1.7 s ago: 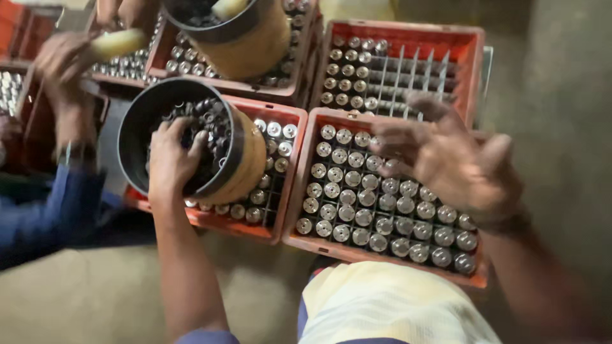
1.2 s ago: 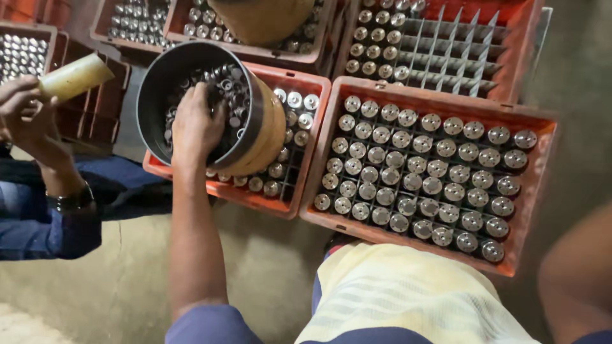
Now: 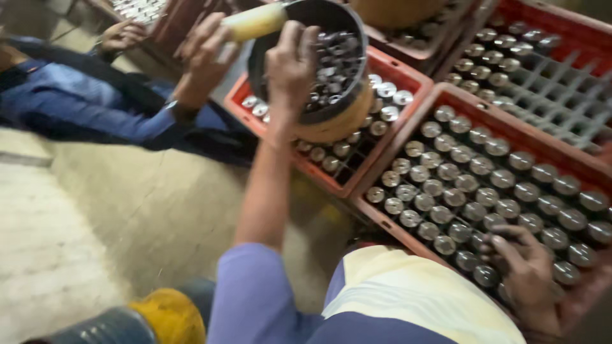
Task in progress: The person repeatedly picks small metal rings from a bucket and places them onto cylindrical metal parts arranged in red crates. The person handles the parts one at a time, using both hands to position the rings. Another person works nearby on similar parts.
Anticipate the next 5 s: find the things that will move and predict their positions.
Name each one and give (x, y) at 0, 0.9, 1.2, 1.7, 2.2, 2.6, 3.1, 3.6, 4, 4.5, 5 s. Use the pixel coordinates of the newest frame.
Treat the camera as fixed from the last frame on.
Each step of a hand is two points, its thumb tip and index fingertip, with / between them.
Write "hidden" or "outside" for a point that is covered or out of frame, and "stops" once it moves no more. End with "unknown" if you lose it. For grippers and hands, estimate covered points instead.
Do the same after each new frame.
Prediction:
handful of small dark caps: (304, 53) (466, 224) (458, 223) (466, 232) (457, 224) (458, 228) (467, 237) (469, 220) (476, 210) (481, 209) (481, 204)
small dark cap: hidden hidden hidden hidden (489, 240) (483, 242) (490, 240) (500, 241) (510, 223) (511, 220) hidden
left hand: (312, 31)/(307, 41) (484, 229)/(486, 216) (481, 237)/(482, 224) (493, 249)/(500, 239) (482, 235)/(481, 231) (486, 243)/(482, 238) (492, 246)/(495, 231) (487, 220)/(488, 215) (481, 214)/(480, 209) (481, 219)/(482, 216) (483, 176)/(493, 183)
right hand: (498, 238)/(491, 228) (486, 236)/(475, 227) (490, 239)/(479, 231) (498, 250)/(494, 250) (501, 242)/(500, 244) (495, 246)/(497, 249) (500, 245)/(500, 249) (498, 246)/(500, 239) (509, 233)/(508, 221) (516, 243)/(511, 220) (530, 228)/(531, 206)

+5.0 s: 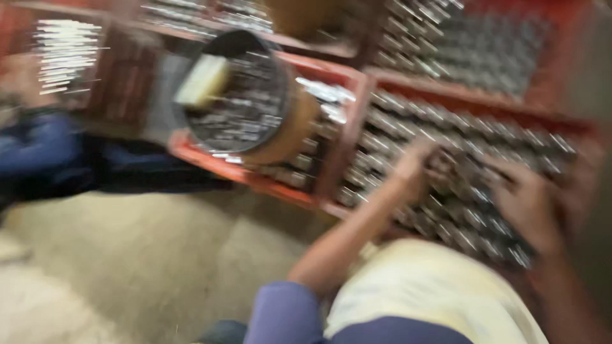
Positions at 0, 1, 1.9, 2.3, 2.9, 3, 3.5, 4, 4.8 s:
handful of small dark caps: (443, 168) (441, 158) (428, 140) hidden hidden hidden hidden hidden hidden
left hand: (437, 140)/(449, 144) (456, 160)/(450, 143) (432, 127)/(436, 126) (441, 127)/(437, 123) (433, 153)/(432, 133) (433, 156)/(431, 132) (394, 125)/(390, 108) (265, 87)/(251, 76) (264, 67)/(271, 71)
right hand: (492, 177)/(487, 156) (454, 175)/(453, 154) (447, 134)/(455, 128) (454, 151)/(459, 142) (448, 142)/(455, 131) (449, 140)/(456, 131) (464, 158)/(458, 136) (468, 191)/(469, 177) (459, 191)/(457, 179)

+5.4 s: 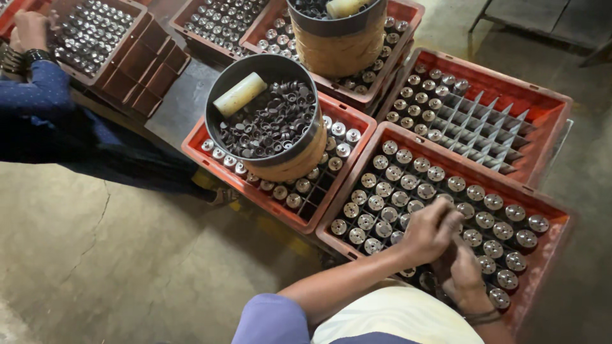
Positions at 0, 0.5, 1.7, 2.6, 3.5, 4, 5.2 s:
handful of small dark caps: (447, 218) (447, 237) (447, 243) (429, 228) (448, 195) (428, 196) (394, 164)
left hand: (459, 215)/(453, 214) (450, 219)/(458, 227) (463, 245)/(465, 243) (444, 228)/(441, 227) (452, 203)/(450, 194) (445, 200)/(445, 190) (410, 166)/(407, 161)
right hand: (455, 235)/(439, 225) (444, 232)/(449, 228) (460, 256)/(461, 240) (480, 245)/(469, 247) (474, 212)/(475, 199) (478, 220)/(480, 206) (432, 184)/(437, 182)

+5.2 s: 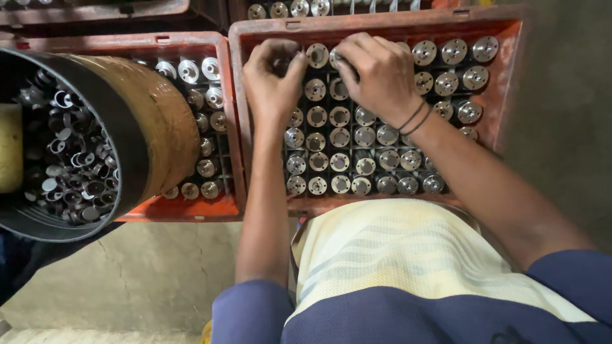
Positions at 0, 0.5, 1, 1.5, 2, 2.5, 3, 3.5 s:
handful of small dark caps: (281, 65) (291, 101) (308, 98) (298, 92) (298, 100) hidden hidden hidden
left hand: (302, 55)/(295, 49) (309, 89)/(305, 83) (311, 87)/(315, 82) (308, 86)/(311, 79) (312, 84)/(301, 92) (318, 118)/(321, 104) (142, 121)/(136, 117) (104, 132)/(92, 127)
right hand: (340, 63)/(343, 57) (366, 103)/(361, 85) (441, 151)/(444, 144) (457, 166)/(456, 163) (453, 164)/(454, 160) (449, 161)/(448, 158) stops

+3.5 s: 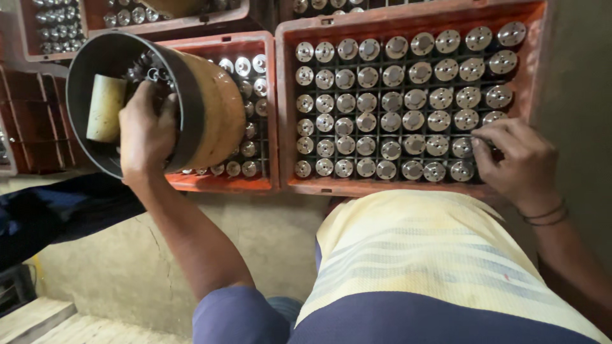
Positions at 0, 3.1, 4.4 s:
handful of small dark caps: hidden (109, 80) (304, 180)
left hand: (172, 97)/(164, 93) (127, 87)/(111, 74) (302, 172)/(302, 158)
right hand: (478, 139)/(480, 139) (426, 128)/(425, 119) (356, 159)/(354, 151)

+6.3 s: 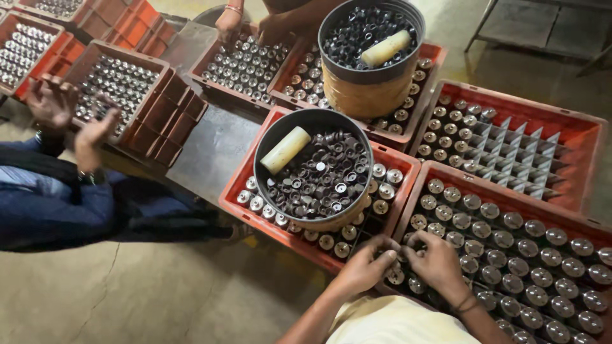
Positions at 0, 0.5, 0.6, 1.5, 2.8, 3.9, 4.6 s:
handful of small dark caps: (384, 253) (414, 266) (418, 263) hidden hidden hidden hidden
handful of small dark caps: hidden hidden hidden hidden hidden (416, 277) (402, 285)
left hand: (396, 255)/(398, 250) (430, 273)/(424, 264) (423, 268)/(421, 263) (392, 270)/(398, 273) (379, 206)/(375, 194) (422, 247)/(423, 258) (401, 265)/(413, 264)
right hand: (407, 250)/(410, 244) (430, 277)/(427, 274) (432, 277)/(431, 273) (410, 274)/(418, 267) (488, 323)/(494, 328) (447, 316)/(454, 295) (426, 248)/(426, 244)

